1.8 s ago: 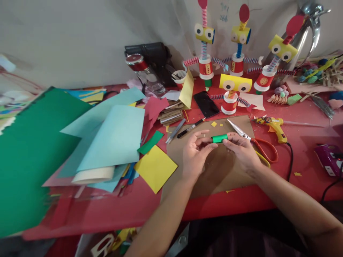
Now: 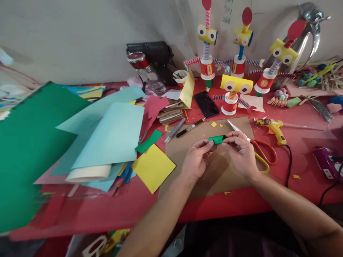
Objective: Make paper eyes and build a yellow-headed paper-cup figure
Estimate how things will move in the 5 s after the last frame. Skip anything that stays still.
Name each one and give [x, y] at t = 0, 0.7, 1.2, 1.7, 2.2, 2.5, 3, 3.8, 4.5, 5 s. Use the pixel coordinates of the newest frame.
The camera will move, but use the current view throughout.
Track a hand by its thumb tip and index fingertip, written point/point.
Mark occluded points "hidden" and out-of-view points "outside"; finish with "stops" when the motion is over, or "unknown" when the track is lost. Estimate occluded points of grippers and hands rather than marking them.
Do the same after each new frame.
small green paper rectangle: [217, 140] [218, 140] [220, 139] [208, 134] [216, 143] [218, 150] [211, 142] [203, 141] [212, 143] [211, 144]
yellow hot glue gun: [274, 127] [274, 127] [274, 127] [274, 127] [275, 126] [276, 122] [258, 130] [257, 132] [248, 138] [241, 145]
left hand: [216, 141]/[211, 142] [218, 143]/[214, 144] [220, 143]/[221, 142] [207, 137]/[207, 139] [216, 139]/[217, 138] [217, 145]/[222, 143] [208, 138]/[209, 136] [204, 129]/[209, 132] [211, 142]/[209, 138] [209, 143]/[209, 140]
right hand: [220, 144]/[221, 144] [221, 141]/[220, 146] [225, 136]/[224, 141] [252, 121]/[248, 124] [275, 134]/[277, 130] [276, 133]/[279, 135] [250, 138]/[253, 137] [248, 140]/[249, 138] [246, 145]/[247, 142] [240, 152]/[244, 150]

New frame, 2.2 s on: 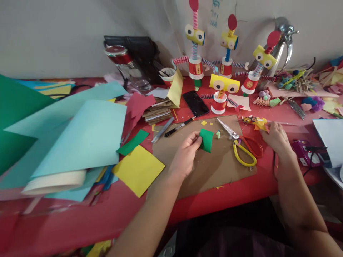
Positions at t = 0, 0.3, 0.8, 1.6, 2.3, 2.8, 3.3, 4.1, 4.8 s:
small green paper rectangle: [206, 140] [208, 147] [201, 140] [193, 139] [202, 141] stops
yellow hot glue gun: [260, 124] [261, 120] [243, 127] [241, 129] [234, 135] [228, 142] [228, 141] [228, 142] [230, 137]
left hand: [206, 136]/[207, 135] [207, 142]/[212, 140] [198, 136]/[199, 134] [194, 127]/[199, 129] [201, 140]/[199, 136] [199, 141]/[199, 138] stops
right hand: [260, 131]/[262, 127] [261, 130]/[264, 131] [238, 133]/[241, 133] [236, 135]/[237, 134] [234, 140]/[235, 138] [229, 148]/[233, 145] [229, 146]/[235, 143] [229, 147]/[235, 146] [231, 143]/[236, 142]

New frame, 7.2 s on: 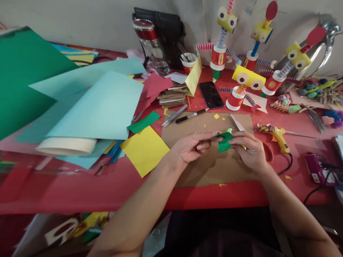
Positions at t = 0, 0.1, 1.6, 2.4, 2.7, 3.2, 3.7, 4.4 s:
small green paper rectangle: [225, 141] [224, 142] [226, 133] [229, 131] [228, 132] [229, 132] [228, 132] [226, 133]
left hand: [220, 134]/[218, 135] [220, 135]/[218, 134] [218, 131]/[223, 132] [228, 137]/[225, 131] [227, 135]/[225, 131] [230, 139]/[227, 131] [228, 137]/[225, 131] [226, 138]/[222, 132]
right hand: [231, 143]/[226, 146] [232, 142]/[227, 147] [232, 136]/[233, 140] [233, 135]/[234, 139] [232, 136]/[233, 141] [235, 135]/[232, 138] [233, 135]/[233, 140] [230, 138]/[230, 138]

